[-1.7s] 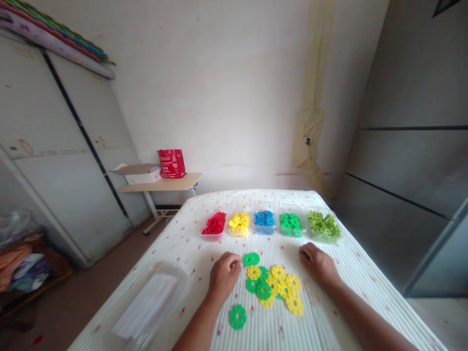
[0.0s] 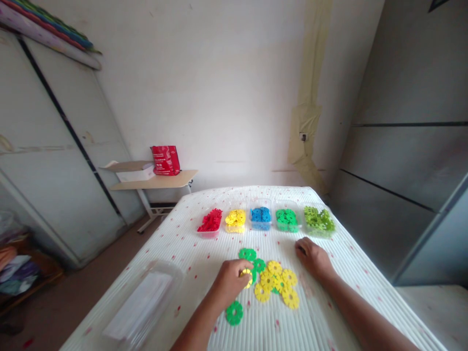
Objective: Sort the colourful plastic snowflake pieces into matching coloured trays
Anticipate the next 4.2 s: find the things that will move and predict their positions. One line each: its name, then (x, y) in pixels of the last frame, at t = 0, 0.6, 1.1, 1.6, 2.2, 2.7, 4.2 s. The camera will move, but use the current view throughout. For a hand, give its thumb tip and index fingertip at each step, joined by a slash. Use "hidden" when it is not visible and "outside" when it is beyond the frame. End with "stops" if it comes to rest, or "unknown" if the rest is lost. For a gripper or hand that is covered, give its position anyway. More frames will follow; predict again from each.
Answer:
yellow snowflake piece: (247, 278) (258, 282) (268, 286) (260, 287) (250, 266) hidden hidden
yellow snowflake piece: (263, 292) (263, 292) (263, 292) (263, 296) (250, 269) hidden hidden
yellow snowflake piece: (268, 281) (272, 281) (271, 289) (264, 289) (251, 267) hidden hidden
left hand: (248, 276)/(256, 265) (266, 286)/(275, 272) (264, 290)/(266, 285) (260, 296)/(264, 281) (253, 262)/(248, 261) (231, 234)/(229, 230) (222, 263)/(227, 261)
right hand: (300, 249)/(297, 253) (299, 248)/(297, 252) (299, 249)/(297, 252) (300, 249)/(297, 253) (300, 249)/(297, 253) (300, 248)/(297, 252) (248, 252)/(244, 247)

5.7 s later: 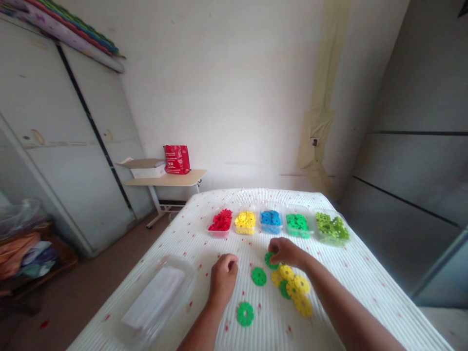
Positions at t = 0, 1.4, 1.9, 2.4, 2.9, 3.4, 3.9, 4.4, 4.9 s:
yellow snowflake piece: (286, 272) (287, 271) (274, 268) (276, 275) (248, 219) hidden hidden hidden hidden
yellow snowflake piece: (277, 278) hidden (274, 274) (276, 279) (249, 222) hidden hidden hidden hidden
left hand: (233, 263)/(239, 262) (284, 272)/(282, 267) (270, 271)/(272, 266) (268, 276)/(276, 274) (252, 223)/(249, 216) (237, 257)/(241, 255) (226, 262)/(230, 260) stops
right hand: (275, 260)/(273, 255) (310, 253)/(308, 258) (310, 253)/(308, 258) unknown

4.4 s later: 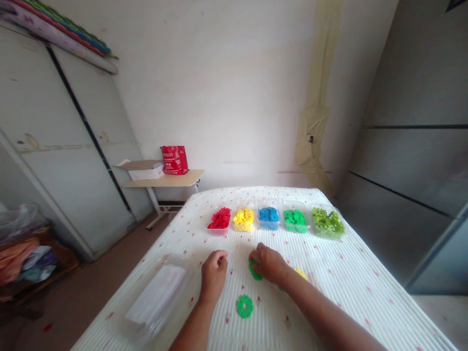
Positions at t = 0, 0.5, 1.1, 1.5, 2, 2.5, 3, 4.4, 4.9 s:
yellow snowflake piece: (300, 274) (300, 274) (300, 274) (300, 274) (300, 274) (300, 274) (300, 274) (292, 281) (294, 283)
yellow snowflake piece: (292, 282) (292, 282) (292, 282) (292, 282) (292, 282) (292, 282) (292, 282) (292, 282) (296, 292)
green snowflake piece: (256, 269) (257, 270) (259, 272) (258, 273) (243, 303) (289, 231) (301, 208) hidden hidden
green snowflake piece: (244, 306) (244, 306) (244, 306) (244, 306) (244, 309) (290, 233) hidden hidden hidden
left hand: (225, 258)/(228, 256) (224, 259)/(229, 256) (224, 259)/(229, 256) (224, 259)/(230, 256) (224, 259)/(229, 257) (226, 259)/(230, 257) (233, 264)/(237, 262) (285, 282)/(295, 276) (283, 285)/(297, 278)
right hand: (256, 265)/(252, 262) (259, 271)/(252, 263) (263, 271)/(256, 265) (263, 279)/(256, 270) (250, 315)/(241, 300) (285, 235)/(284, 231) (304, 262)/(301, 265) (310, 253)/(306, 254) (310, 254)/(306, 255)

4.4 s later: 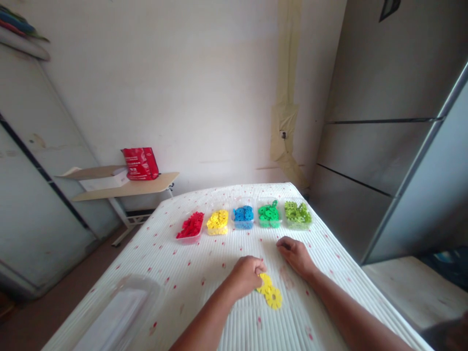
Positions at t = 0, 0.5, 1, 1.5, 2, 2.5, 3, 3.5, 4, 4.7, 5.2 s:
yellow snowflake piece: (264, 280) (266, 282) (261, 286) (256, 276) (253, 276) (249, 276) (214, 222) hidden hidden hidden hidden
yellow snowflake piece: (263, 287) (268, 291) (261, 288) (256, 278) (253, 278) (250, 278) (215, 222) hidden hidden hidden hidden
yellow snowflake piece: (273, 297) (273, 297) (273, 297) (273, 297) (277, 307) (251, 279) (215, 224) hidden hidden hidden hidden
left hand: (258, 282)/(268, 274) (257, 286)/(270, 275) (252, 286)/(261, 281) (250, 280)/(252, 274) (268, 305)/(277, 296) (246, 277)/(246, 268) (222, 219)/(220, 215) (212, 270)/(217, 272) (211, 267)/(216, 269) (209, 270)/(216, 270) (208, 274)/(216, 270)
right hand: (282, 248)/(278, 249) (282, 249)/(278, 250) (282, 249)/(278, 250) (282, 249)/(278, 250) (281, 249)/(278, 250) (280, 251)/(277, 252) (280, 251)/(277, 254) (265, 267)/(261, 262) (257, 290)/(251, 284) (262, 251)/(267, 259) (262, 257)/(265, 262)

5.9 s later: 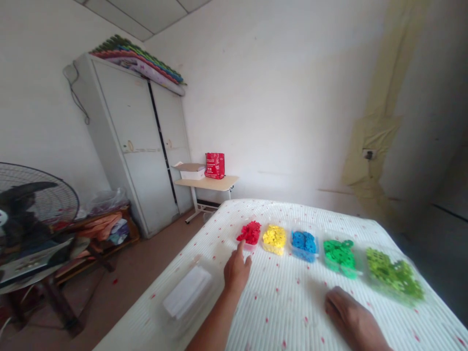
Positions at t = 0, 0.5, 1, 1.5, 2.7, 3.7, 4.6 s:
clear tray of red pieces: (249, 235) (247, 242) (265, 302) (267, 308) stops
clear plastic lid with label: (187, 291) (187, 291) (187, 291) (189, 291) (232, 273) (259, 300) (268, 299)
left hand: (247, 258)/(244, 243) (248, 260)/(249, 260) (253, 342)/(258, 330) (186, 310)/(180, 277) (202, 282)/(230, 280) (237, 284)/(250, 302) (249, 288)/(249, 296)
right hand: (327, 303)/(331, 313) (327, 301)/(332, 312) (327, 302)/(332, 313) (326, 303)/(331, 312) (323, 294)/(317, 288) (290, 267)/(288, 264) (295, 279)/(296, 289)

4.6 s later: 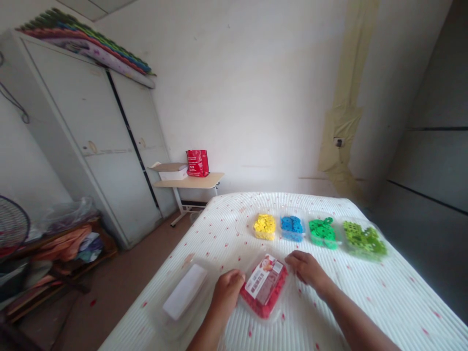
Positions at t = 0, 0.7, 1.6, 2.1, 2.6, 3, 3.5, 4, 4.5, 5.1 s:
clear tray of red pieces: (264, 291) (263, 287) (270, 295) (280, 304) stops
clear plastic lid with label: (264, 281) (263, 279) (270, 287) (279, 296) stops
left hand: (245, 274)/(246, 282) (266, 245)/(263, 247) (264, 250)/(266, 253) (265, 257)/(269, 251) (269, 255)/(269, 255) (270, 255)/(267, 249) (266, 257)/(264, 252) (264, 280)/(265, 274) (263, 280)/(267, 277) (260, 318)/(255, 278)
right hand: (287, 257)/(288, 266) (288, 260)/(289, 263) (289, 259)/(292, 261) (289, 255)/(284, 253) (290, 256)/(287, 268) (287, 259)/(284, 266) (305, 282)/(299, 280) (302, 295)/(305, 306) (304, 296)/(306, 310) (302, 340)/(295, 304)

